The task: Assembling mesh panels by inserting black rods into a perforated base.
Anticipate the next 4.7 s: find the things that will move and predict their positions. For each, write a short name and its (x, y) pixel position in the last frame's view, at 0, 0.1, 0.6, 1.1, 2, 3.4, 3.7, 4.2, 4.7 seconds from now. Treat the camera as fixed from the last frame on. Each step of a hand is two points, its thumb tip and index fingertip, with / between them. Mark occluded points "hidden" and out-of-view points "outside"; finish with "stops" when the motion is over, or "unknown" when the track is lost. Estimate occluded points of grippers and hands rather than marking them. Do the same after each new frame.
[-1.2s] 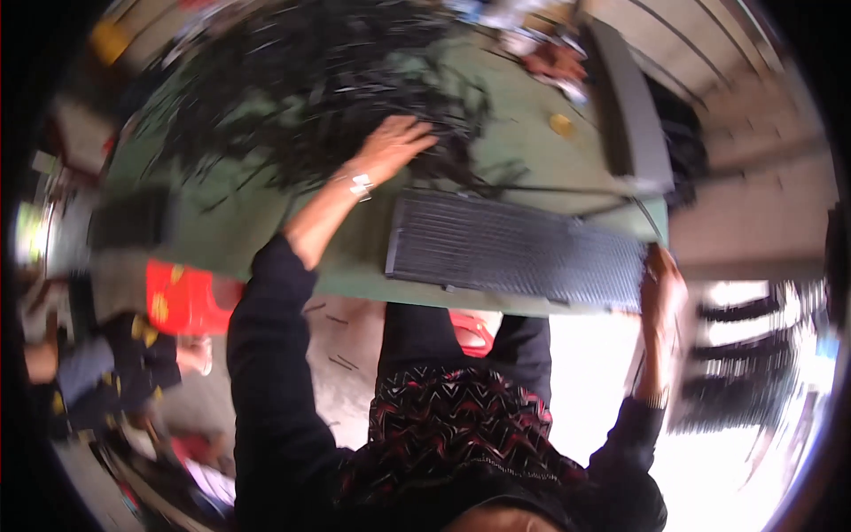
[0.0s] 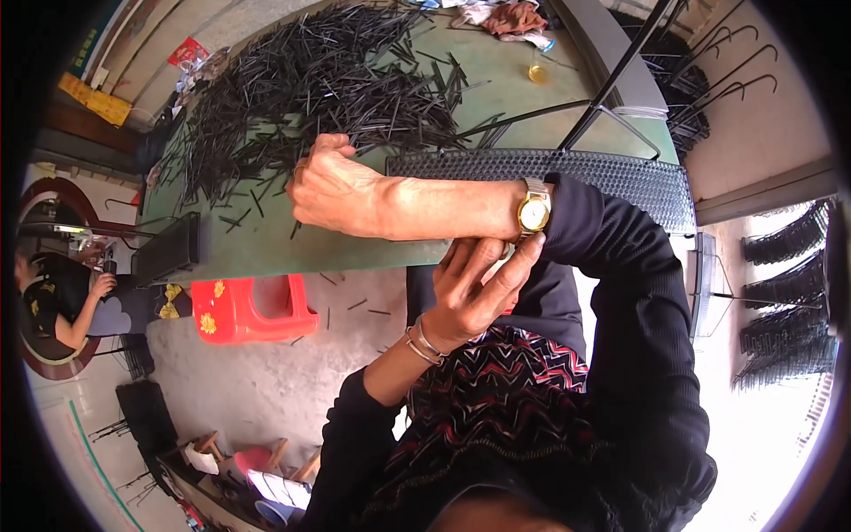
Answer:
bundle of black rods: hidden hidden hidden hidden hidden (328, 107) (338, 107) (339, 114) (338, 123)
left hand: (516, 259)/(536, 238) (514, 261)/(533, 237) (502, 250)/(513, 227) (467, 236)/(467, 207) (391, 121)/(404, 130) (332, 87)/(347, 88) (315, 92)/(329, 89) (309, 100)/(323, 101) (297, 110)/(307, 112)
right hand: (336, 194)/(331, 175) (335, 195)/(331, 177) (338, 193)/(335, 178) (339, 190)/(336, 179) (430, 85)/(456, 84) (355, 115)/(339, 94) (340, 91)/(354, 84) (356, 129)/(371, 117) (383, 113)/(396, 107)

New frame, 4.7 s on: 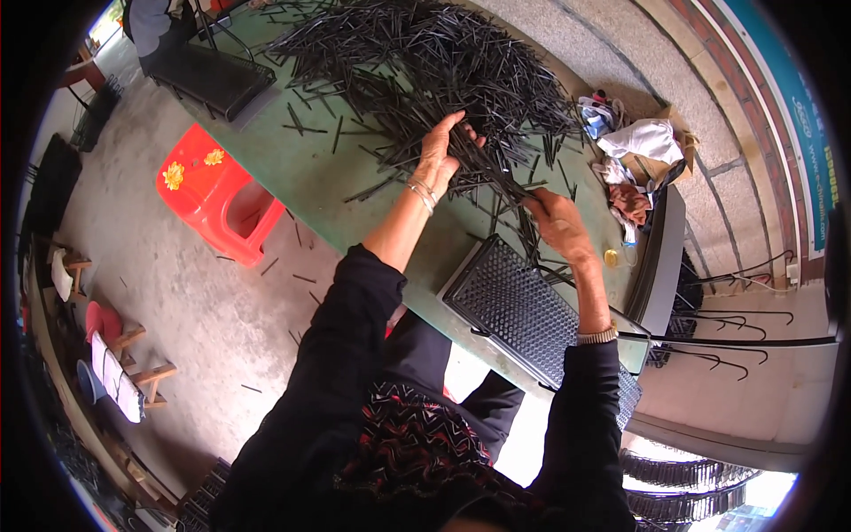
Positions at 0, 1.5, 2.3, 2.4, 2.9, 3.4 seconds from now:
bundle of black rods: (481, 160) (478, 195) (459, 184) (459, 187) (449, 195) (429, 202)
left hand: (461, 110)/(464, 120) (483, 217)/(468, 179) (478, 192)/(479, 190) (471, 197)/(471, 185) (462, 209)/(450, 185) (444, 217)/(437, 205)
right hand: (525, 198)/(533, 201) (502, 156)/(485, 158) (525, 146)/(495, 151) (499, 151)/(475, 153) (464, 178)/(463, 172) (566, 226)/(559, 222)

